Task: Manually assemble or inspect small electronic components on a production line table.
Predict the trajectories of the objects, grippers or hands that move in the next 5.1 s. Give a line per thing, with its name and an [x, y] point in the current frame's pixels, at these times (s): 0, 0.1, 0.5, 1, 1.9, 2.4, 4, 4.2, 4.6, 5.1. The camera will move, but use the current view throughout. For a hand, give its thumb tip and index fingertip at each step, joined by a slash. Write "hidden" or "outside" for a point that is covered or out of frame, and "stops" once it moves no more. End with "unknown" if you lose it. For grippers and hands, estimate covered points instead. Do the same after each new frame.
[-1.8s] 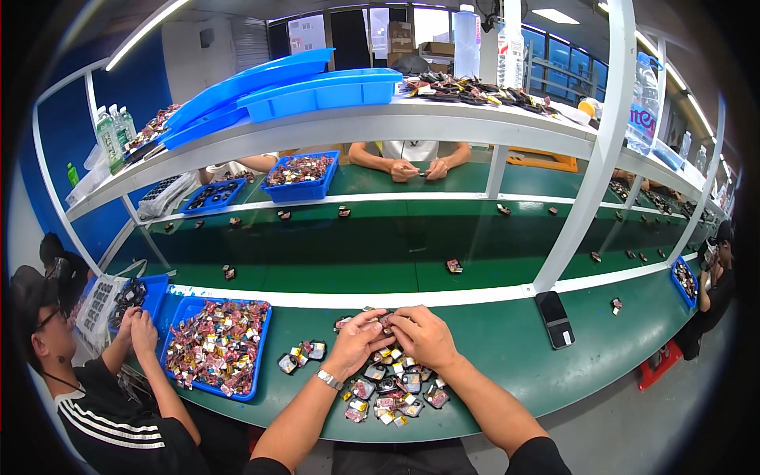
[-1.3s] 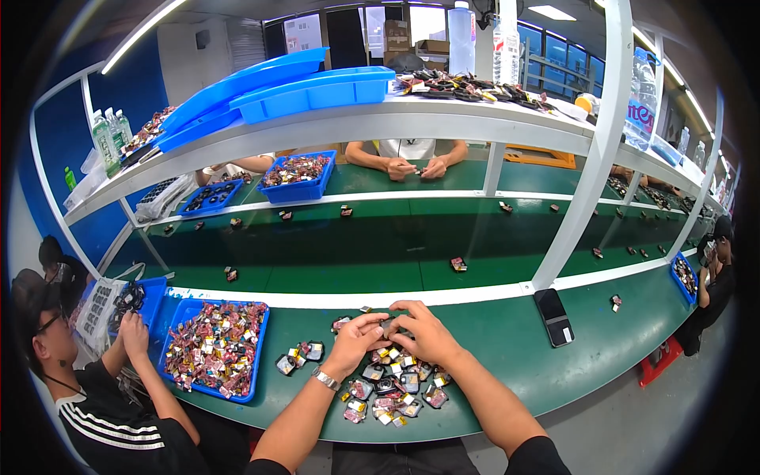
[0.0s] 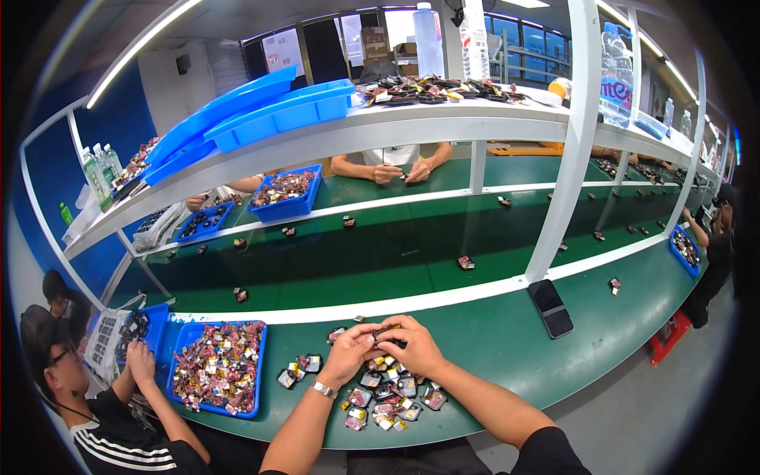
small black module with pink circuit board: [379, 338] [380, 338] [378, 336] [380, 335] [382, 337] [378, 325] [423, 281] stops
right hand: [382, 345]/[381, 338] [383, 345]/[380, 338] [380, 348]/[376, 339] [381, 347]/[376, 338] [383, 339]/[385, 331] [391, 324]/[389, 318] [401, 349]/[390, 320] [395, 344]/[385, 317] [391, 329]/[390, 323] [390, 339]/[387, 326]

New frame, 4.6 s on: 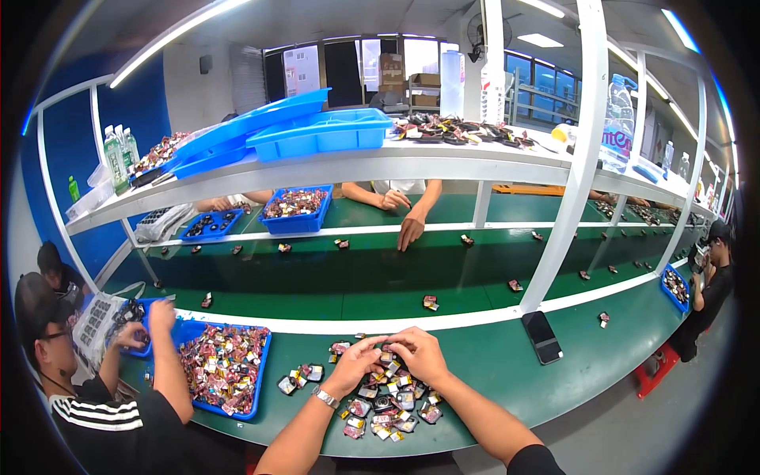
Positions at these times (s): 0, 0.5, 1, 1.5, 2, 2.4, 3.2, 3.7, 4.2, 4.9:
small black module with pink circuit board: [387, 349] [382, 345] [374, 341] [384, 339] [400, 341] [405, 340] [420, 335] [423, 330] [397, 333] [409, 335]
right hand: [393, 346]/[392, 340] [391, 356]/[389, 343] [391, 356]/[386, 345] [391, 360]/[389, 354] [391, 363]/[391, 358] [387, 363]/[386, 356] [384, 363]/[380, 354] [388, 356]/[386, 349] [387, 354]/[387, 345] [387, 350]/[389, 343]

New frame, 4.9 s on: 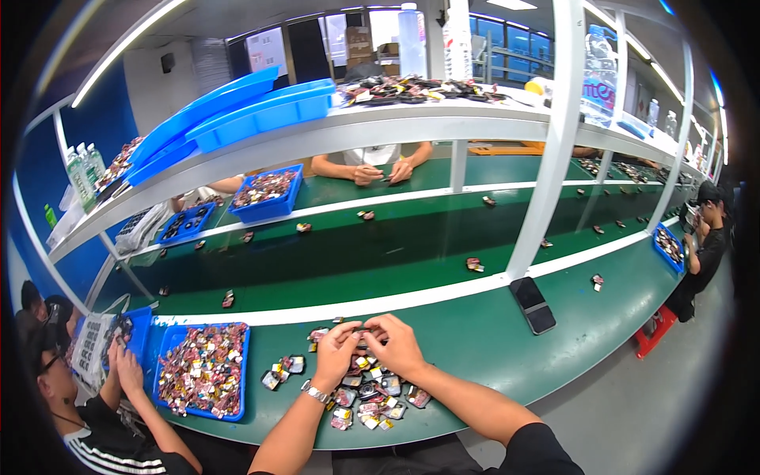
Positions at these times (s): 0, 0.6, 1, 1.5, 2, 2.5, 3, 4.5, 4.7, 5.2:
small black module with pink circuit board: [362, 332] [360, 332] [395, 280] [465, 266] stops
small black module with pink circuit board: hidden hidden [395, 331] [389, 334] [375, 344] [368, 336] [366, 334] stops
left hand: [358, 335]/[360, 324] [361, 338]/[363, 324] [351, 330]/[351, 318] [354, 332]/[357, 324] [368, 342]/[372, 335] [362, 339]/[366, 321] [364, 345]/[367, 325] stops
right hand: [368, 333]/[369, 325] [368, 335]/[368, 326] [400, 271]/[404, 268] [389, 337]/[390, 321] [376, 343]/[375, 325] [377, 345]/[372, 334] [372, 342]/[371, 337] [367, 344]/[365, 338] stops

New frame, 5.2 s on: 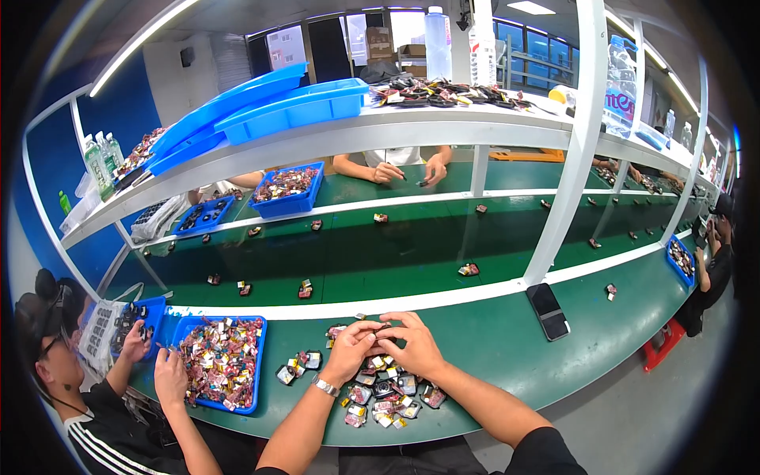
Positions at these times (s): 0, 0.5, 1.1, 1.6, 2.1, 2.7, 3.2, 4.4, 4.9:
small black module with pink circuit board: [379, 336] [380, 333] [380, 333] [382, 334] [415, 274] [445, 274] stops
small black module with pink circuit board: [305, 289] [305, 289] [305, 289] [305, 289] [305, 289] [305, 303] [339, 341] [382, 332] [399, 335]
left hand: [372, 335]/[379, 326] [371, 333]/[378, 321] [376, 335]/[379, 325] [379, 339]/[379, 325] [363, 329]/[367, 324] [350, 319]/[350, 315] [369, 326]/[381, 319] [377, 342]/[381, 322] [377, 341]/[383, 326]
right hand: [383, 342]/[379, 334] [385, 335]/[384, 327] [385, 333]/[386, 322] [385, 333]/[386, 325] [420, 264]/[422, 258] [360, 300]/[364, 277] [388, 339]/[383, 318] [387, 340]/[386, 336] [387, 346]/[386, 341]

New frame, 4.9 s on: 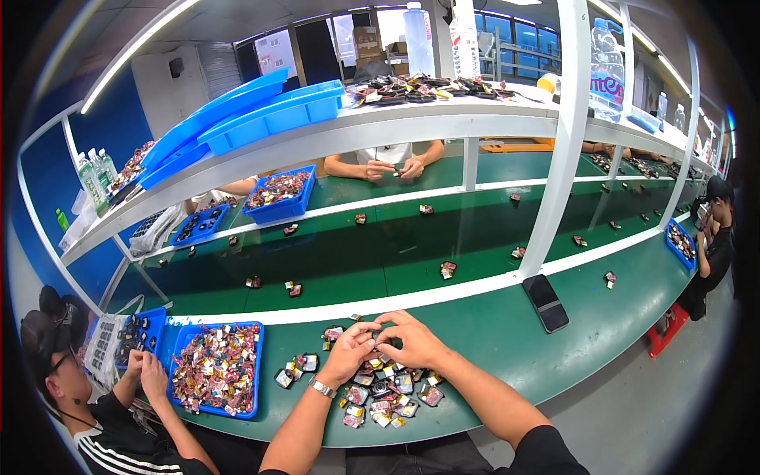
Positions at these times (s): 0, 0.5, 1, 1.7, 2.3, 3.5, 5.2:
small black module with pink circuit board: [378, 336] [372, 337] [365, 336] [365, 335] [360, 335] [365, 331] [417, 276]
small black module with pink circuit board: [293, 289] [293, 289] [293, 289] [293, 289] [293, 289] [293, 289] [328, 346]
left hand: [373, 342]/[378, 326] [369, 336]/[375, 324] [368, 336]/[372, 325] [368, 334]/[372, 321] [370, 335]/[374, 322] [372, 336]/[371, 322] [361, 325]/[375, 322]
right hand: [383, 346]/[381, 341] [380, 343]/[377, 336] [377, 342]/[372, 334] [380, 336]/[378, 329] [380, 339]/[377, 331] [377, 332]/[376, 322] [380, 342]/[371, 323]

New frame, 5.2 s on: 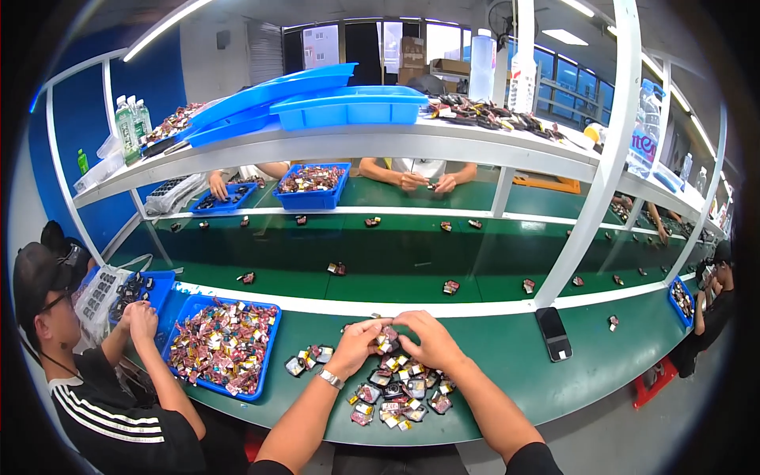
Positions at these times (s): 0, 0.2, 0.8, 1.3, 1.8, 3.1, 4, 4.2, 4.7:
small black module with pink circuit board: [387, 336] [395, 327] [402, 328] [409, 332] [415, 331] [411, 329] [398, 327] [403, 326] [420, 287]
left hand: [380, 327]/[393, 327] [380, 329]/[387, 319] [387, 337]/[393, 325] [392, 344]/[397, 326] [386, 337]/[394, 327] [384, 338]/[388, 327] [385, 335]/[388, 327] [387, 335]/[390, 327] [373, 328]/[375, 320]
right hand: [398, 346]/[393, 326] [390, 339]/[392, 329] [399, 345]/[398, 340] [399, 342]/[400, 339] [396, 344]/[398, 340] [394, 343]/[390, 335] [395, 336]/[397, 331] [395, 335]/[398, 328] [424, 286]/[429, 280]

